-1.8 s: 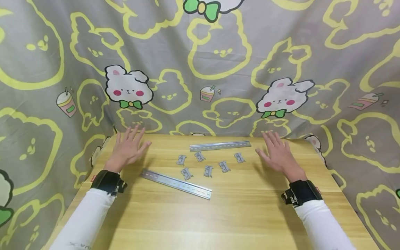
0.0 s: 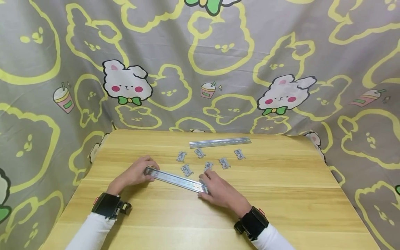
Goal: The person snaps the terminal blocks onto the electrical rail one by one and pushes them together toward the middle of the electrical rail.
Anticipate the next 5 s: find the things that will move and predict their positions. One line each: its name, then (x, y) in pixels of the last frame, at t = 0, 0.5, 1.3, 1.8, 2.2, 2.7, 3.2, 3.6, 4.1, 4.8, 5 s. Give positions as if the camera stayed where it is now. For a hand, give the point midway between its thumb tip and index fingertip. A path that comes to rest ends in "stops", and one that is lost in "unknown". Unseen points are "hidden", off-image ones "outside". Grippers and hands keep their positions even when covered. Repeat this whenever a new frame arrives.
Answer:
slotted metal rail: (178, 181) (181, 182) (201, 184) (206, 184) stops
gray terminal block: (208, 167) (208, 167) (208, 167) (208, 167) (208, 167) (208, 166) (209, 164) (228, 164) (247, 179) (244, 182) (243, 182)
left hand: (155, 176) (159, 179) (178, 185) (181, 185) (179, 185) (179, 185) (180, 184) stops
right hand: (199, 188) (205, 191) (228, 188) (230, 188) (216, 173) (205, 169) (206, 167) (228, 166) (248, 179) (245, 184) (245, 184)

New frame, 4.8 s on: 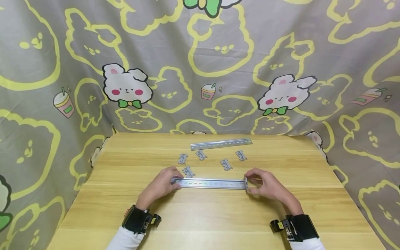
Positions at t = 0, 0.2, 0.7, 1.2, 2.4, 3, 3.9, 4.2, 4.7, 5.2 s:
gray terminal block: (246, 183) (245, 183) (233, 182) (224, 181) (207, 182) stops
gray terminal block: (188, 172) (188, 172) (188, 172) (188, 172) (188, 172) (188, 172) (185, 172) (188, 166) (213, 164) (233, 172)
right hand: (247, 186) (247, 185) (235, 183) (225, 182) (207, 181) (189, 172) (184, 173) (185, 169) (210, 167) (232, 174)

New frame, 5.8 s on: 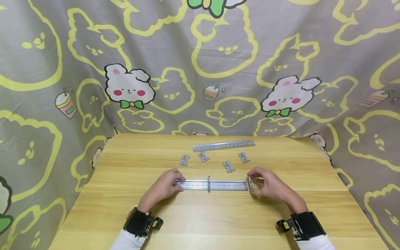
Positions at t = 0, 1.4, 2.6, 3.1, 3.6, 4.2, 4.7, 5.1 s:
gray terminal block: (250, 184) (232, 182) (213, 183) stops
gray terminal block: (229, 167) (229, 167) (229, 167) (229, 167) (228, 167) (228, 167) (239, 170) (247, 178)
right hand: (251, 185) (233, 185) (213, 185) (214, 182) (227, 170) (226, 170) (236, 171) (247, 179)

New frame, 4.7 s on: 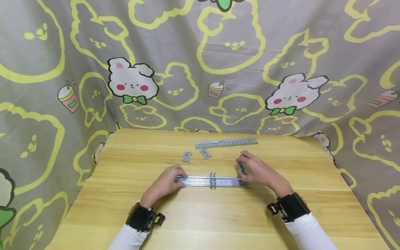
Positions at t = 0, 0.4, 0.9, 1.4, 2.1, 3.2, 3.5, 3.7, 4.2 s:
gray terminal block: (242, 169) (250, 176) (251, 181) (250, 181) (239, 181) (217, 181) stops
right hand: (239, 169) (250, 177) (253, 182) (252, 184) (241, 183) (218, 182) (216, 182) (215, 182) (223, 181)

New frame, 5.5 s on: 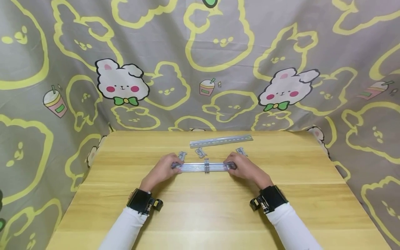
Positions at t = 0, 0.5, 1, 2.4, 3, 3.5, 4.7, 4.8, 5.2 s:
slotted metal rail: (221, 141) (221, 141) (221, 141) (217, 141) (214, 145) (205, 168) (205, 185) stops
left hand: (182, 170) (182, 167) (187, 148) (198, 144) (192, 147) (179, 169) (180, 187) stops
right hand: (227, 169) (226, 167) (234, 149) (237, 141) (238, 148) (230, 171) (229, 187) (229, 187) (214, 164)

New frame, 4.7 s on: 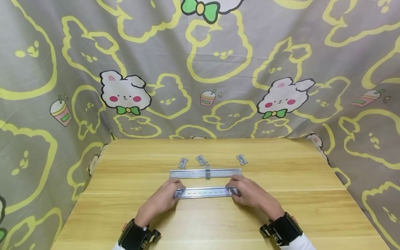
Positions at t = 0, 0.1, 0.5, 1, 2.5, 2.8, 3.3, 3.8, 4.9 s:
gray terminal block: (201, 160) (201, 160) (201, 160) (200, 159) (225, 157) (240, 169) (250, 186) (251, 188) (232, 188)
right hand: (230, 194) (230, 193) (215, 170) (199, 158) (225, 159) (239, 171) (252, 187) (252, 190) (233, 192)

